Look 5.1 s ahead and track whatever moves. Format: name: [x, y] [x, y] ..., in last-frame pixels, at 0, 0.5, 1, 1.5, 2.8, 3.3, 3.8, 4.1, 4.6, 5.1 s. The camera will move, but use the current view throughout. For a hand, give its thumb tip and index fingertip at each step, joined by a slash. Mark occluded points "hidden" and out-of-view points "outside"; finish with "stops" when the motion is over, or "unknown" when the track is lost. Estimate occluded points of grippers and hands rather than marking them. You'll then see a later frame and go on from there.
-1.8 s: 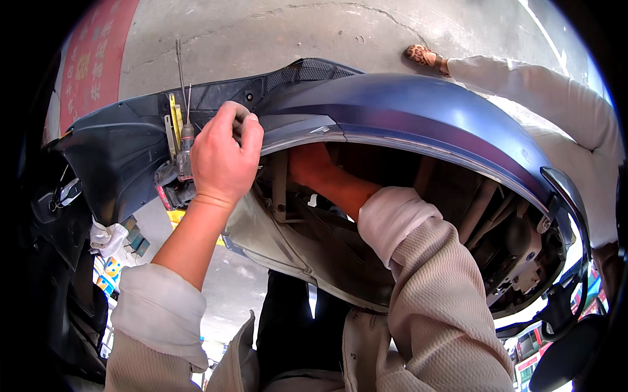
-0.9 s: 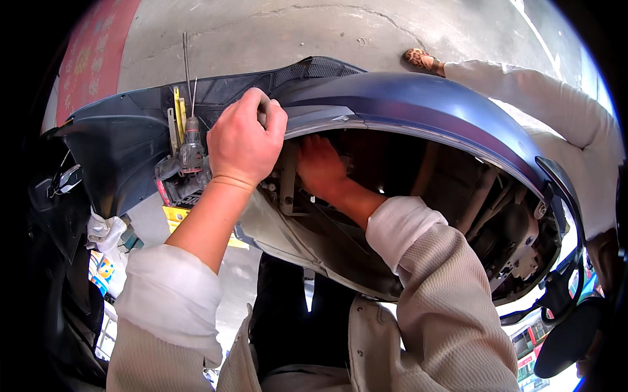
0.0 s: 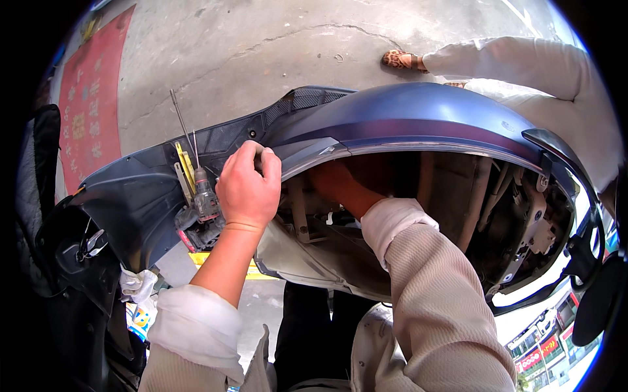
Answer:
dusty green and gray battery: hidden [319, 201] [319, 200] [318, 197] [345, 188] [337, 187] [396, 209] [477, 264] [297, 283] [225, 283]
left hand: [267, 153]/[262, 162] [262, 157]/[259, 162] [260, 158]/[257, 162] [259, 157]/[257, 162] [269, 145]/[258, 152] [271, 146]/[261, 153] [284, 129]/[269, 127] [224, 244]/[220, 241] [280, 354]/[280, 351] [331, 349]/[332, 348]
right hand: [312, 176]/[306, 163] [321, 172]/[317, 160] [314, 169]/[312, 157] [314, 181]/[310, 166] [379, 199]/[375, 172] [356, 194]/[350, 165] [408, 232]/[424, 188] [481, 329]/[526, 312] [327, 360]/[304, 355] [222, 311]/[203, 292]

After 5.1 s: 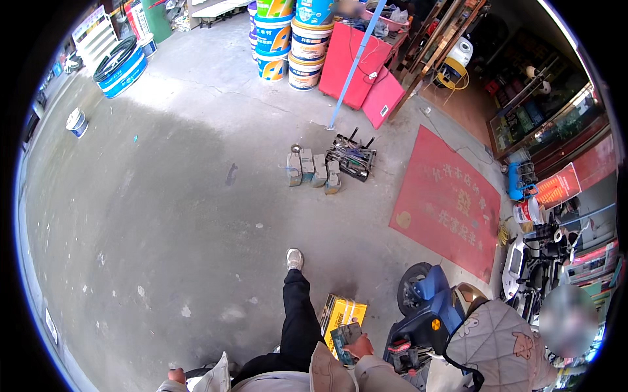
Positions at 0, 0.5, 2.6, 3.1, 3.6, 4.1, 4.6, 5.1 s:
dusty green and gray battery: [345, 341] [314, 215] hidden [319, 189] stops
left hand: [183, 372]/[181, 372] outside outside outside stops
right hand: [343, 347]/[364, 335] [317, 225]/[319, 210] outside outside outside/[387, 391] outside outside outside

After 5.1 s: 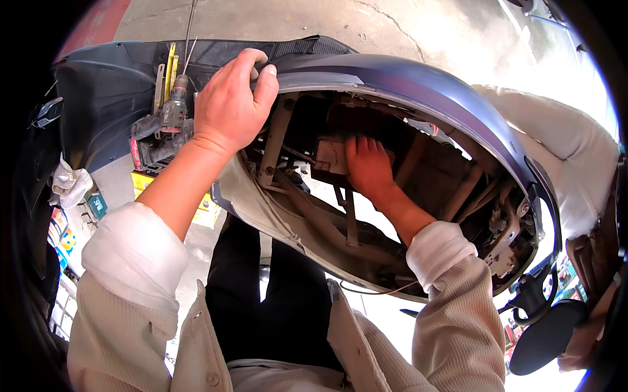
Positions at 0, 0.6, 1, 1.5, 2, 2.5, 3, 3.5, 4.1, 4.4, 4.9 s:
dusty brownish battery: [341, 157] [357, 152] [366, 153] [359, 156] stops
gray and red cordless drill with long bit: [174, 111] [174, 111] [174, 111] [178, 108] [254, 265] [371, 241] [364, 233] [364, 233] [364, 235] [376, 229] [343, 227]
left hand: [272, 69]/[261, 60] [283, 70]/[271, 62] [278, 67]/[266, 62] [194, 94]/[181, 89] [231, 215]/[249, 210] [314, 192]/[310, 180] [313, 196]/[316, 189] [314, 198]/[318, 186] [319, 197]/[322, 185] [322, 198]/[325, 181] [311, 161]/[326, 135]
right hand: [354, 167]/[355, 140] [329, 166]/[342, 163] [348, 166]/[359, 173] [346, 170]/[354, 173] [298, 303]/[318, 254] [356, 273]/[364, 267] [349, 264]/[362, 256] [351, 266]/[362, 255] [352, 264]/[361, 259] [355, 258]/[363, 251] [323, 255]/[332, 252]

